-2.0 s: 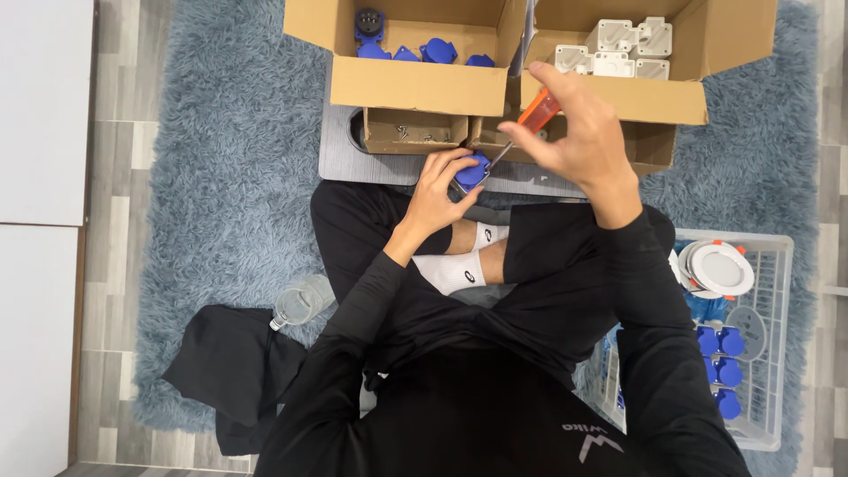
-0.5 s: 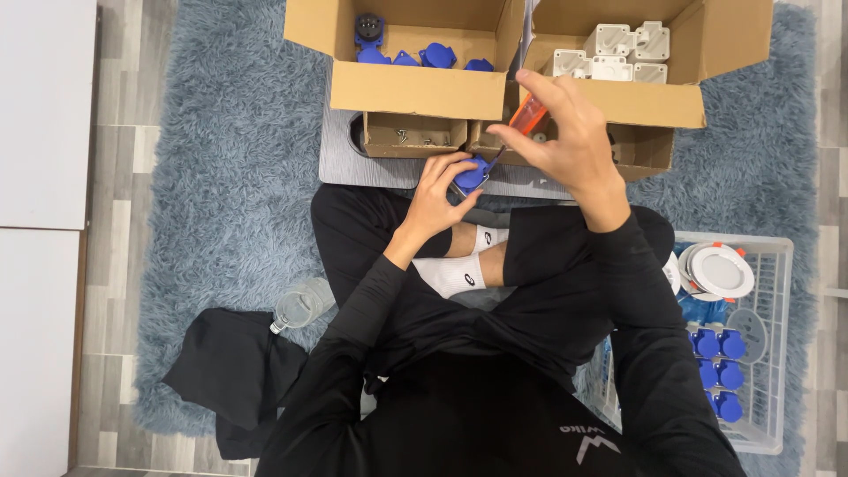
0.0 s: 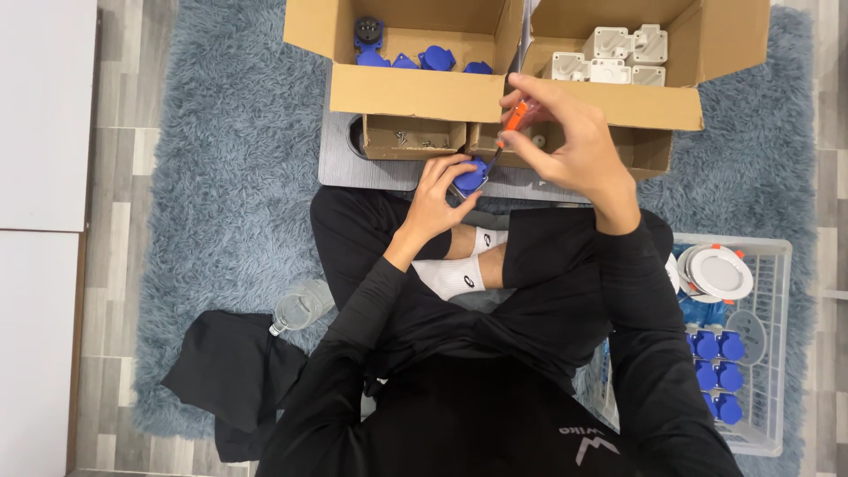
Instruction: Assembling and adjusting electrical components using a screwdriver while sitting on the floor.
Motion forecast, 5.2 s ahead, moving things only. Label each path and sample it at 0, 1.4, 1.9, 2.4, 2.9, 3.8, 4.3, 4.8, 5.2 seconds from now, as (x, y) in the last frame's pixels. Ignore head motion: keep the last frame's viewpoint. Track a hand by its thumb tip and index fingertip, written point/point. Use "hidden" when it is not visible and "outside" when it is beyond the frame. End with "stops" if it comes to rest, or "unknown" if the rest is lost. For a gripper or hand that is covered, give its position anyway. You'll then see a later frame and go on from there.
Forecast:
orange-handled screwdriver: (510, 129) (511, 141) (521, 134) (514, 132) (508, 144) (541, 131) (468, 140) stops
right hand: (504, 138)/(513, 76) (516, 150)/(497, 96) (488, 133)/(512, 82) (506, 139)/(501, 90) (503, 157)/(491, 110) (533, 129)/(593, 82) (462, 147)/(485, 130) stops

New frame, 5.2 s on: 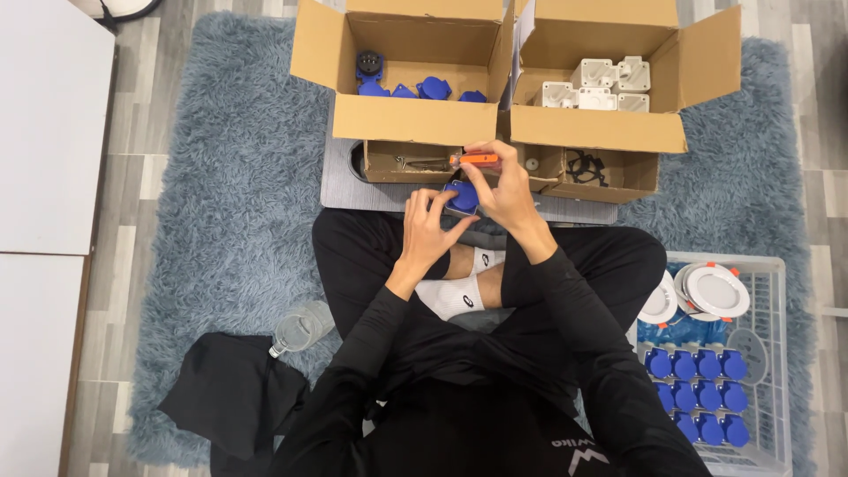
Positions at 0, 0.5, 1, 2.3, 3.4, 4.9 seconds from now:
orange-handled screwdriver: (460, 160) (514, 157) (522, 163) (521, 137) (504, 146) (498, 147)
left hand: (474, 216)/(456, 194) (426, 173)/(413, 153) (417, 172)/(423, 163) (469, 212)/(459, 188) stops
right hand: (461, 164)/(482, 147) (540, 151)/(565, 140) (558, 156)/(582, 145) (521, 132)/(544, 90) (514, 159)/(505, 95) (479, 153)/(491, 104)

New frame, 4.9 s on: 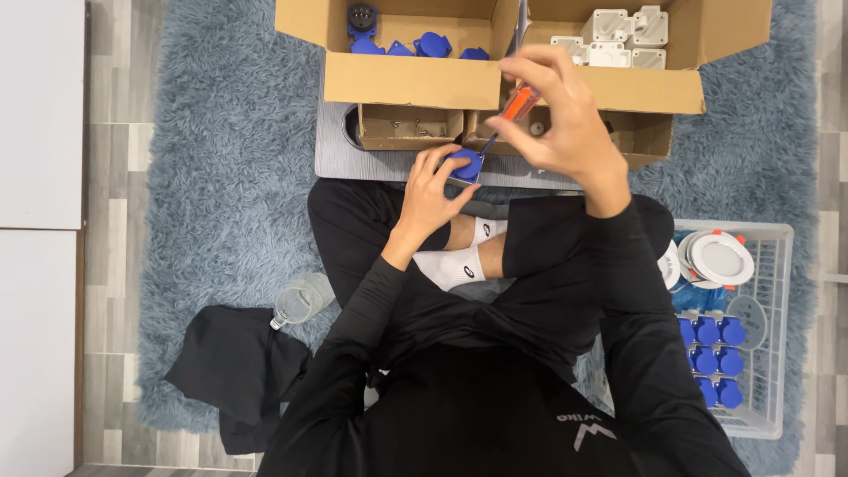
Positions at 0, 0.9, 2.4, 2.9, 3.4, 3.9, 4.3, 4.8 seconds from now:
right hand: (490, 120)/(505, 63) (521, 127)/(495, 62) (499, 122)/(493, 58) (483, 113)/(496, 55) (513, 131)/(495, 59) (476, 111)/(503, 56) (509, 126)/(500, 54) (499, 117)/(498, 63)

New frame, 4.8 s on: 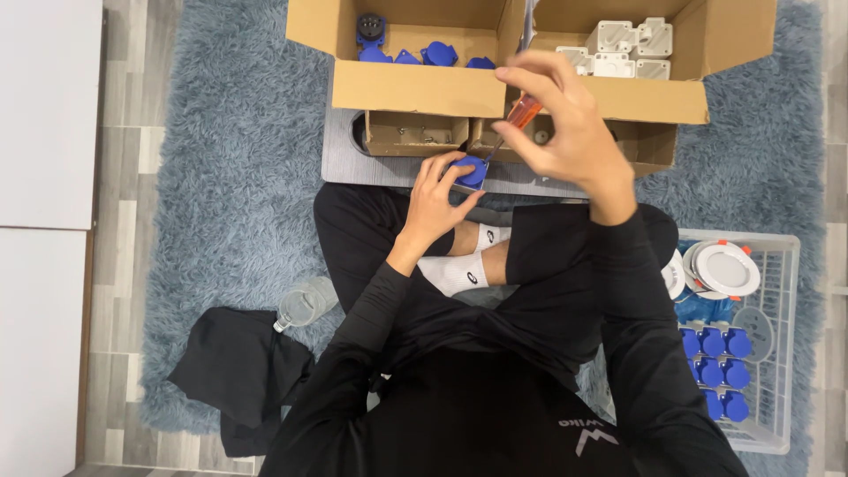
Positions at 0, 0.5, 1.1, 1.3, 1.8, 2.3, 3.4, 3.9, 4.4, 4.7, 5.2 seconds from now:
orange-handled screwdriver: (517, 119) (515, 119) (512, 128) (512, 125) (517, 122) (499, 123) (513, 141) (523, 146) (526, 146) (530, 147) (535, 150)
left hand: (479, 192)/(470, 169) (479, 193)/(470, 169) (478, 194)/(470, 170) (478, 194)/(470, 170) (479, 194)/(470, 171) (482, 193)/(475, 171) (440, 164)/(427, 141) (425, 144)/(424, 136) (417, 135)/(422, 134) (417, 139)/(426, 136) (416, 151)/(418, 143)
right hand: (500, 125)/(499, 73) (502, 130)/(505, 73) (530, 142)/(499, 81) (510, 140)/(504, 75) (508, 126)/(514, 71) (510, 123)/(534, 96) (547, 136)/(572, 121) (558, 141)/(586, 129) (564, 142)/(591, 131) (569, 141)/(596, 131) (584, 145)/(608, 135)

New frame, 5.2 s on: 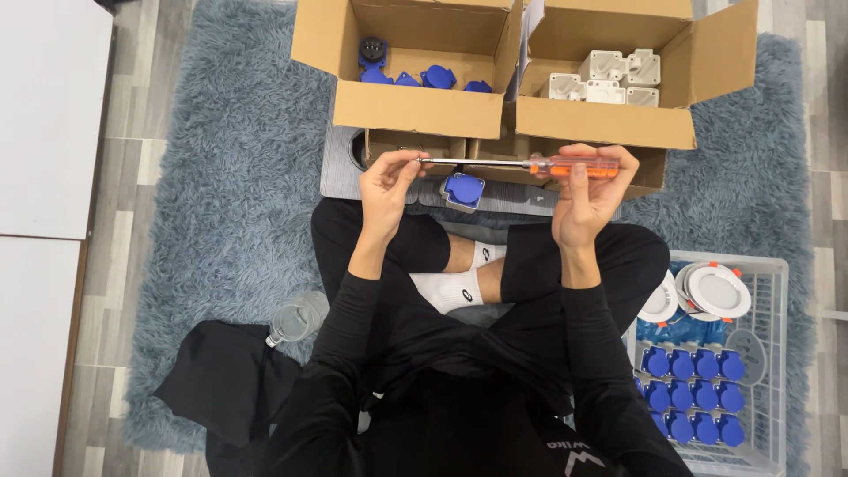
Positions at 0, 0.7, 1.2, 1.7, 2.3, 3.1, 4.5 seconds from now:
orange-handled screwdriver: (534, 164) (502, 190) (425, 181) (396, 163) (410, 157) (427, 161) (433, 165)
left hand: (418, 161)/(420, 154) (465, 210)/(453, 171) (444, 192)/(417, 148) (414, 174)/(367, 135) (430, 167)/(393, 130) (438, 170)/(433, 132) (444, 172)/(439, 134)
right hand: (582, 161)/(605, 152) (514, 184)/(554, 146) (489, 189)/(506, 158) (458, 207)/(468, 187) stops

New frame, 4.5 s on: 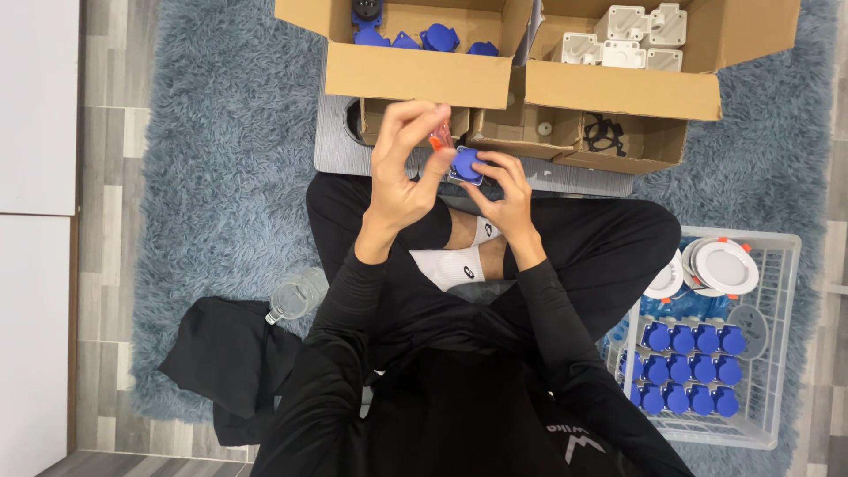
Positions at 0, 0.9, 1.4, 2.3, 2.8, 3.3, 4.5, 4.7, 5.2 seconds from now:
left hand: (453, 147)/(449, 105) (462, 150)/(453, 109) (464, 152)/(453, 111) (452, 151)/(454, 111) (465, 153)/(456, 114) (472, 159)/(460, 119) (471, 155)/(453, 111) (466, 152)/(451, 109) (475, 156)/(455, 112)

